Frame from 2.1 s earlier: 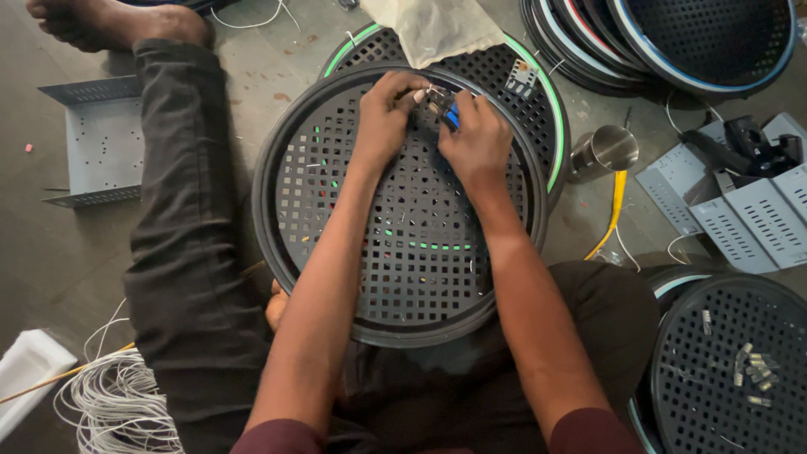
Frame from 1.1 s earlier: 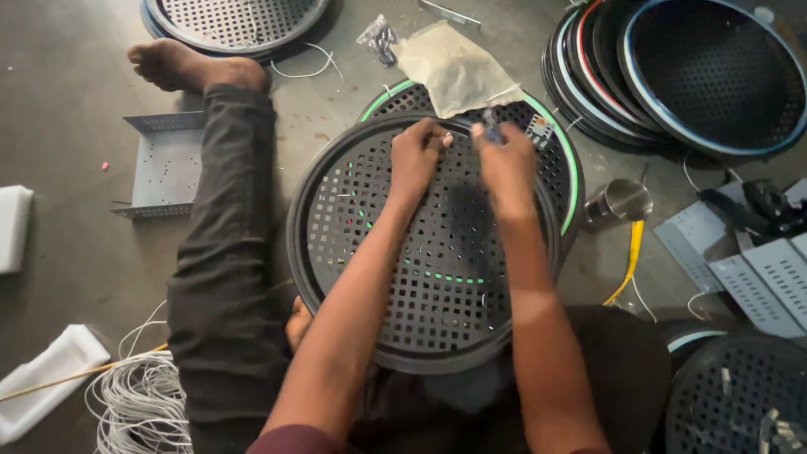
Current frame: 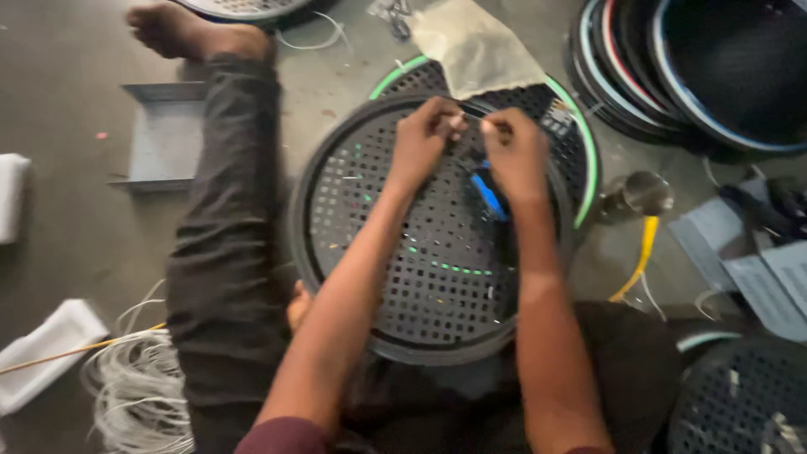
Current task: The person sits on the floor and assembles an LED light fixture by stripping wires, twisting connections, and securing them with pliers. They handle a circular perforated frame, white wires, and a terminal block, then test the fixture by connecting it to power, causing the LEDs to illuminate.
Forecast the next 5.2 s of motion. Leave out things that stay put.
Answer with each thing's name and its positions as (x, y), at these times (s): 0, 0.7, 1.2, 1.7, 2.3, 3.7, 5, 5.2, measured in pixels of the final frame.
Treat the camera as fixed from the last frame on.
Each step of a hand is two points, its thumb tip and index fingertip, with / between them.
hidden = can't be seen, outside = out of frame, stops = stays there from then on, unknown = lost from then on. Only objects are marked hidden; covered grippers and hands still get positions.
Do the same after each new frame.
left hand: (454, 119)/(455, 112) (456, 131)/(456, 121) (455, 131)/(458, 136) (451, 137)/(456, 141) (451, 138)/(456, 141) (452, 141)/(449, 145) (456, 141)/(459, 143) (456, 141)/(460, 141)
right hand: (483, 124)/(487, 121) (470, 133)/(474, 131) (468, 133)/(471, 128) (464, 139)/(463, 134) (464, 140)/(467, 136) stops

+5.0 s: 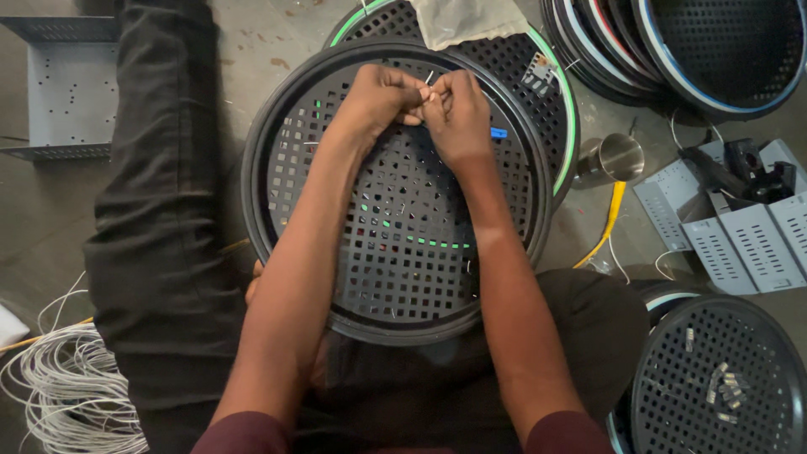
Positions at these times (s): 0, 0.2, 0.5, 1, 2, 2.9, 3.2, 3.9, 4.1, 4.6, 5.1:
short white wire leads: (427, 81) (427, 78) (428, 77) (426, 80) (431, 83) (428, 84) (431, 88) (429, 84) (431, 88) (456, 77) (432, 62)
left hand: (423, 94)/(427, 95) (423, 93)/(428, 94) (428, 91)/(429, 98) (422, 92)/(426, 100) (423, 94)/(429, 98) (426, 105)/(418, 110) (414, 88)/(415, 93) (423, 89)/(419, 94) (409, 83)/(397, 87) (436, 83)/(446, 62) (434, 70)/(418, 41)
right hand: (431, 94)/(441, 90) (432, 95)/(441, 92) (434, 92)/(443, 89) (433, 95)/(445, 81) (438, 97)/(440, 93) (429, 117)/(441, 101) (442, 101)/(452, 101) (439, 99)/(439, 94) (459, 95)/(463, 92) (466, 81)/(469, 80) (451, 158)/(477, 126)

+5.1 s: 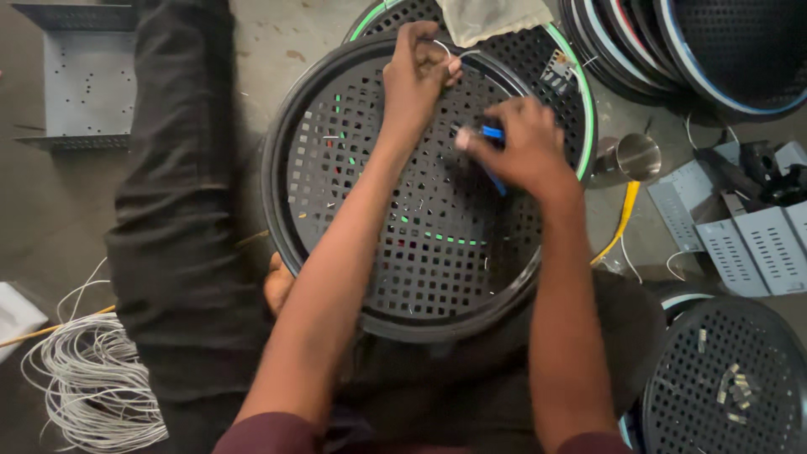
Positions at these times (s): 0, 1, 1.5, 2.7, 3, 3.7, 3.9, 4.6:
blue-handled cutting pliers: (487, 141) (496, 87) (499, 91) (495, 88) (488, 88) (515, 86) (510, 88) (541, 75)
left hand: (452, 60)/(436, 30) (452, 71)/(442, 37) (448, 70)/(441, 44) (453, 73)/(455, 65) (465, 72)/(450, 70) (469, 60)/(449, 58) (468, 60)/(453, 61) (450, 56)/(452, 49)
right hand: (466, 149)/(493, 118) (470, 104)/(489, 73) (472, 105)/(489, 76) (473, 97)/(488, 84) (462, 89)/(477, 91) (467, 74)/(477, 82) (467, 75)/(478, 83) (486, 72)/(514, 45)

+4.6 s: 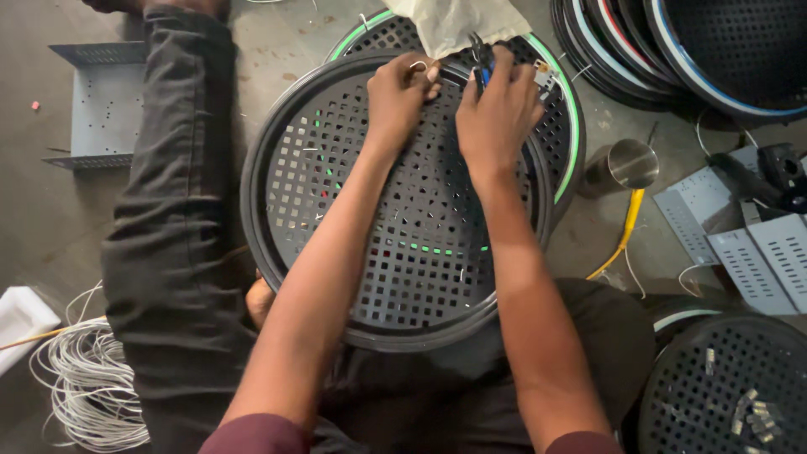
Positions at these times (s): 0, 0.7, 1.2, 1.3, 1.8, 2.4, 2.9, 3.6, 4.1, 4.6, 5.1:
blue-handled cutting pliers: (482, 69) (459, 92) (456, 94) (456, 94) (464, 90) (473, 86) (474, 82) (481, 76) (464, 89) stops
short white wire leads: (424, 64) (429, 70) (430, 69) (430, 69) (432, 67) (440, 68) (449, 60) (438, 58) stops
left hand: (435, 68)/(437, 62) (437, 74)/(441, 65) (436, 73)/(439, 64) (437, 75)/(440, 65) (440, 73)/(443, 68) (460, 79)/(445, 77) (461, 71)/(452, 74) (439, 59)/(444, 59) (440, 68)/(444, 61) (435, 69)/(438, 61) (437, 75)/(440, 65)
right hand: (472, 82)/(498, 55) (453, 110)/(469, 68) (452, 112)/(467, 73) (452, 111)/(467, 72) (455, 93)/(467, 85) (465, 96)/(468, 99) (465, 84)/(475, 82) (470, 90)/(486, 41) (459, 113)/(471, 68) (459, 109)/(473, 71) (456, 111)/(466, 68)

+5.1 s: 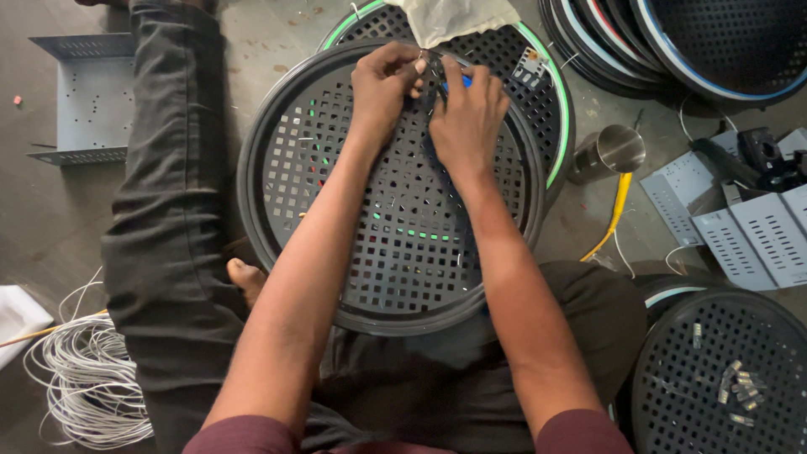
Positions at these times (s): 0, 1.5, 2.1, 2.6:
blue-handled cutting pliers: (446, 81) (471, 76) (447, 87) (446, 89)
right hand: (440, 102)/(449, 58) (459, 91)/(459, 70) (441, 98)/(445, 61) (443, 95)/(448, 66)

